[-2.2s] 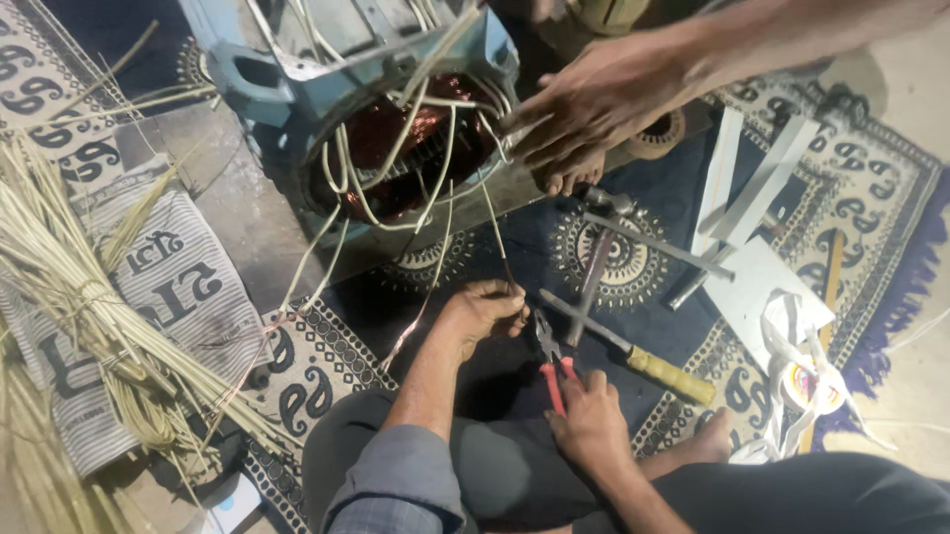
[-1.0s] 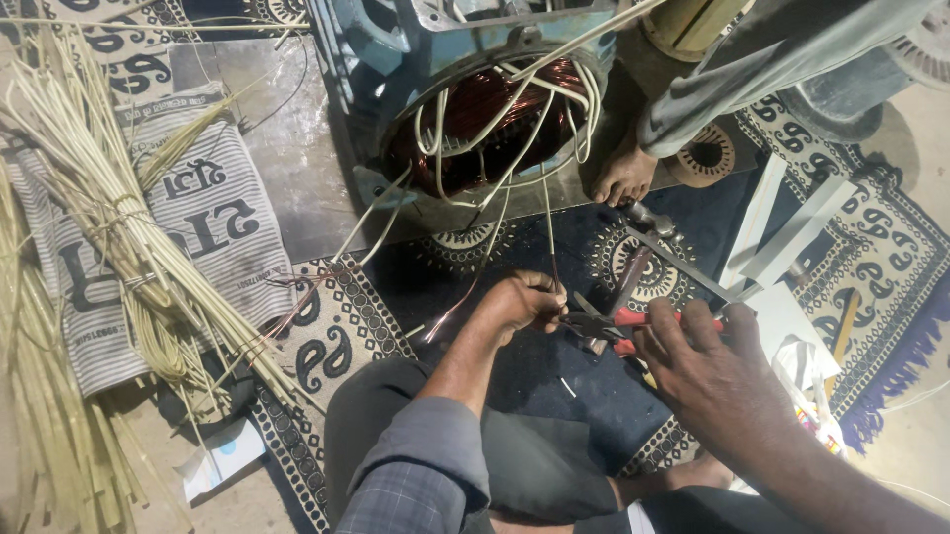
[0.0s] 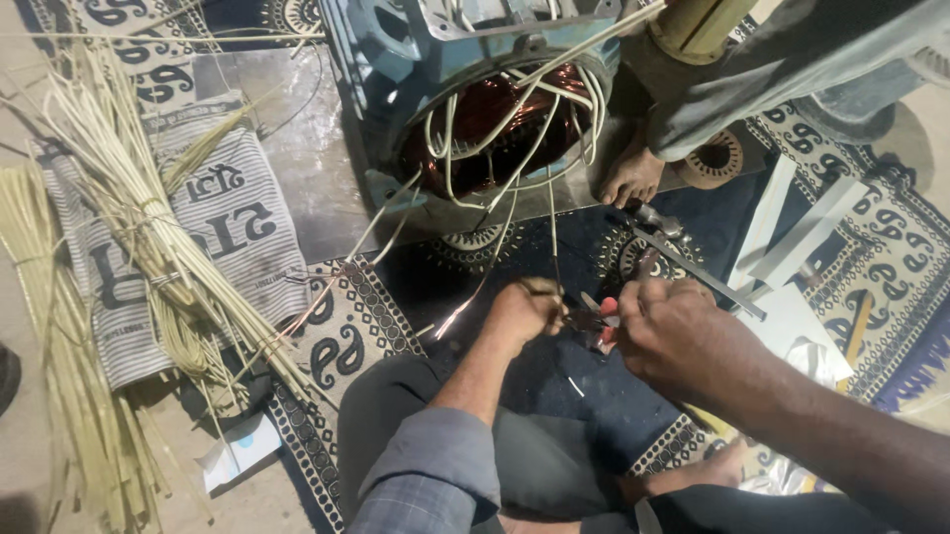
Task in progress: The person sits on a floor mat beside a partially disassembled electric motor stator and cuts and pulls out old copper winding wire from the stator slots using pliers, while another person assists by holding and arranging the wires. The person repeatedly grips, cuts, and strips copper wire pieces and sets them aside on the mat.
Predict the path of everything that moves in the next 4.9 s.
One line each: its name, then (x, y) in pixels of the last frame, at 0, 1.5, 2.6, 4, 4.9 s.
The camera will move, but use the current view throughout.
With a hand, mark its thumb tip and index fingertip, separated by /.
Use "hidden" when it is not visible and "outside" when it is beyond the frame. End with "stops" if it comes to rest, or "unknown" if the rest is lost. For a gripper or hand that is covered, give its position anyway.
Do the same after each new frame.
red-handled pliers: (603, 319) hidden (491, 319) (491, 335) (604, 348)
yellow-handled scraping knife: (701, 415) (701, 415) (664, 352) (667, 311) (687, 291)
sleeved copper lead wire: (555, 252) (548, 233) (550, 246) (547, 254) (542, 261)
left hand: (565, 299)/(568, 296) (629, 324)/(580, 256) (532, 299)/(529, 303) (538, 322)/(528, 319) (620, 343)/(599, 331)
right hand: (648, 352)/(651, 336) (609, 324)/(589, 300) (590, 324)/(584, 301) (570, 339)/(554, 312) (592, 342)/(570, 316)

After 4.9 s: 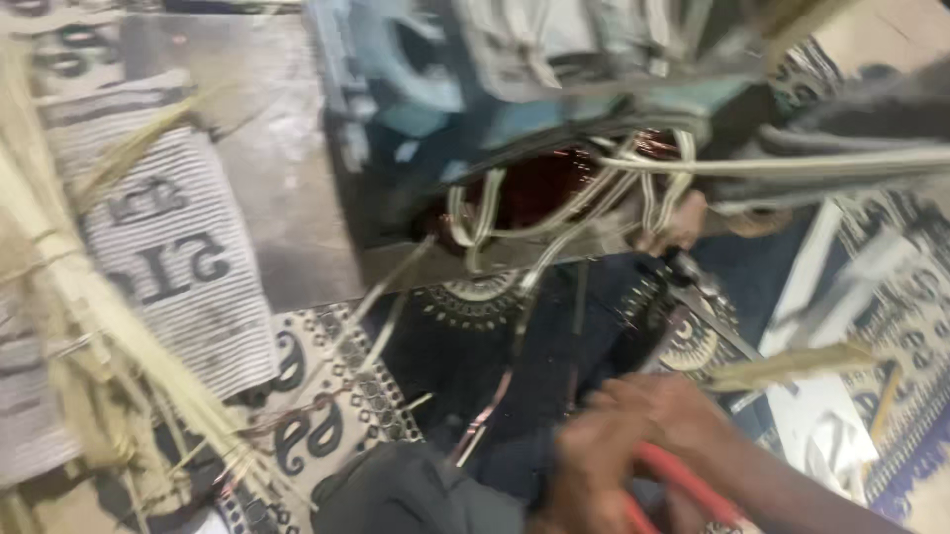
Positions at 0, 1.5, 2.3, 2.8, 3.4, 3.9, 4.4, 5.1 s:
red-handled pliers: (653, 475) (486, 411) (479, 409) (655, 497) (706, 494) (709, 516) (722, 518) hidden
yellow-handled scraping knife: (735, 377) (684, 377) (741, 389) (789, 368) (787, 302) (804, 269) (796, 279) (794, 318)
sleeved copper lead wire: (576, 341) (587, 337) (591, 337) (582, 332) (592, 330) (596, 328) stops
left hand: (676, 473)/(646, 448) (527, 408)/(522, 393) (521, 404)/(519, 397) (671, 487)/(652, 465) (735, 507)/(707, 504) outside/(737, 465) (745, 523)/(726, 464) (737, 520)/(727, 463)
right hand: (613, 417)/(590, 383) (597, 377)/(599, 367) (615, 374)/(616, 358) (627, 423)/(614, 377) (626, 364)/(614, 358) (621, 365)/(639, 365) (624, 355)/(636, 357) (615, 365)/(640, 373)

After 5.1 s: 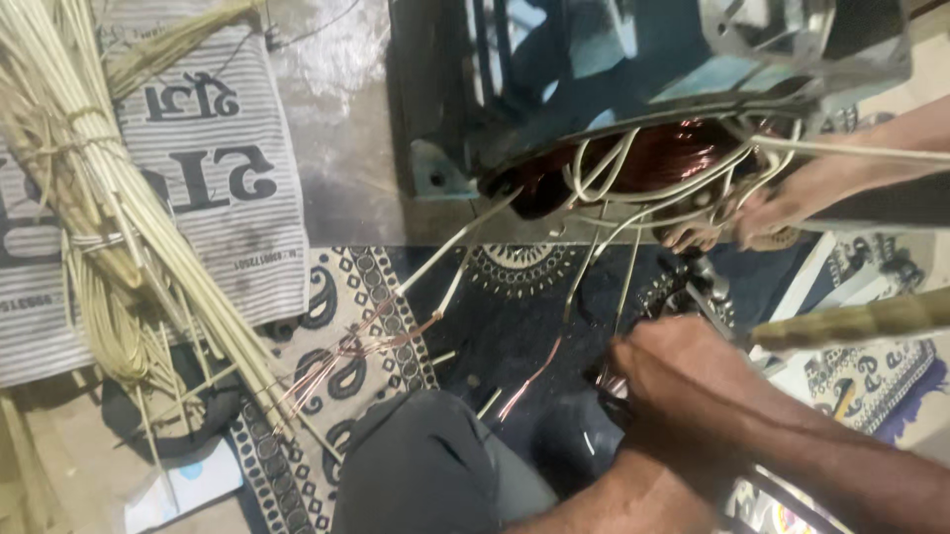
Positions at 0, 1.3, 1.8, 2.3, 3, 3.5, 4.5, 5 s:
red-handled pliers: hidden hidden (750, 495) (729, 488) (695, 477) (523, 402) (490, 372) (492, 371)
yellow-handled scraping knife: (809, 329) (799, 361) (783, 363) (752, 370) (714, 424) (679, 384) (684, 435) (654, 395)
left hand: (732, 504)/(726, 453) (737, 505)/(724, 475) (737, 505)/(729, 491) (742, 511)/(711, 496) (710, 471)/(686, 459) (566, 411)/(574, 392) (510, 371)/(504, 359) (507, 369)/(504, 355)
right hand: (633, 350)/(654, 361) (641, 354)/(636, 355) (633, 376)/(610, 363) (625, 368)/(627, 360) (613, 405)/(603, 381) (589, 378)/(580, 354) (582, 369)/(580, 364) (584, 337)/(591, 348)

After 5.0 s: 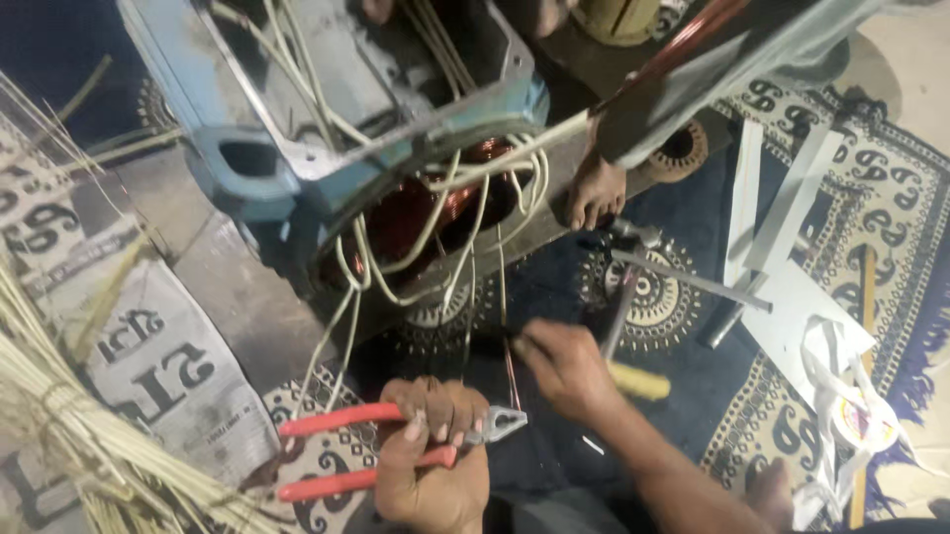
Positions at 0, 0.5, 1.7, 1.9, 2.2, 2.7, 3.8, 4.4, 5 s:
red-handled pliers: (401, 442) (562, 474) (434, 467) (403, 455) (401, 445) (401, 447) (405, 447) (407, 444) (567, 490)
yellow-handled scraping knife: (612, 375) (685, 335) (566, 339) (536, 323) (620, 439) (599, 407) (600, 422) (623, 392) (646, 360)
left hand: (411, 435)/(412, 422) (598, 465)/(570, 453) (498, 461)/(498, 447) (422, 455)/(425, 438) (412, 455)/(410, 446) (398, 450)/(403, 445) (416, 461)/(413, 450) (418, 453)/(416, 440) (607, 486)/(575, 485)
right hand: (523, 354)/(538, 359) (559, 388)/(551, 372) (576, 359)/(573, 348) (545, 347)/(542, 342) (533, 386)/(526, 375) (527, 379)/(525, 371) (526, 362)/(525, 363) (548, 426)/(538, 410) (540, 358)/(545, 349)

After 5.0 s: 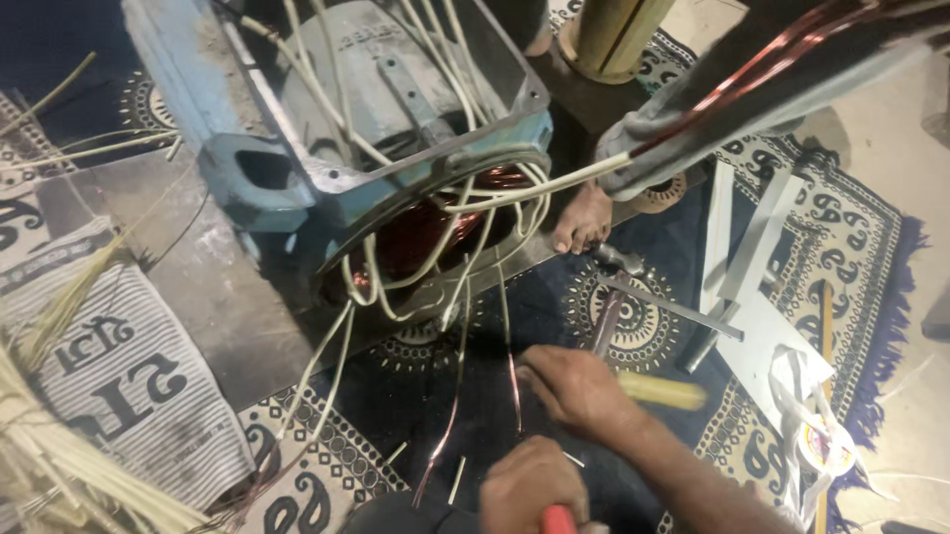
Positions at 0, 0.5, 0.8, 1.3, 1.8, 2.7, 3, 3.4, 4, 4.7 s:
red-handled pliers: (557, 518) (552, 511) (535, 509) (566, 516) (599, 523) (630, 521) (640, 520) (572, 511) (521, 495) (496, 499)
yellow-handled scraping knife: (631, 386) (670, 392) (666, 375) (672, 400) (664, 333) (700, 341) (650, 356) (619, 398) (640, 466) (649, 430)
left hand: (597, 513)/(565, 512) (596, 504)/(566, 505) (586, 501)/(556, 503) (567, 463)/(566, 478) (627, 516)/(609, 520) (639, 500)/(631, 498) (636, 506)/(620, 506) (593, 493)/(592, 499) (550, 469)/(554, 486) (551, 497)/(533, 495)
right hand: (527, 381)/(532, 372) (541, 414)/(536, 394) (542, 407)/(529, 380) (536, 431)/(528, 405) (550, 389)/(535, 365) (581, 396)/(557, 374) (558, 382)/(555, 368) (548, 367)/(547, 364) (558, 399)/(557, 386) (540, 419)/(539, 394)

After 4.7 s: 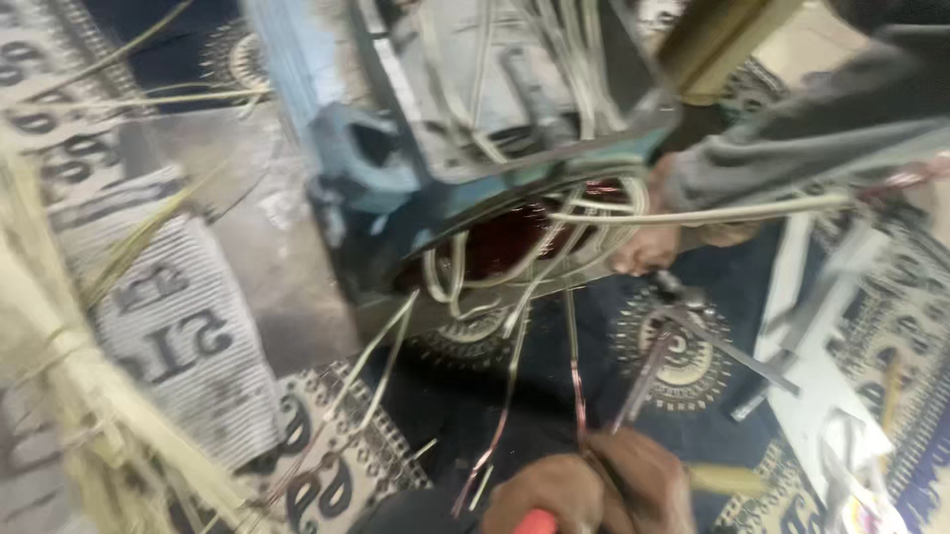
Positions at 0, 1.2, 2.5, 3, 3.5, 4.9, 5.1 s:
yellow-handled scraping knife: (701, 478) (763, 378) (604, 420) (626, 499) (635, 506) (620, 493) (655, 494)
sleeved copper lead wire: (574, 368) (577, 370) (564, 372) (563, 369) (557, 372) (549, 366) (551, 362)
left hand: (594, 532)/(574, 525) outside outside outside (574, 528)/outside (608, 498)/(601, 517) (610, 487)/(604, 498)
right hand: (580, 442)/(584, 417) (617, 450)/(596, 424) (564, 408)/(561, 395) (562, 416)/(555, 426) (567, 414)/(561, 428) (576, 413)/(564, 406) (584, 412)/(575, 406)

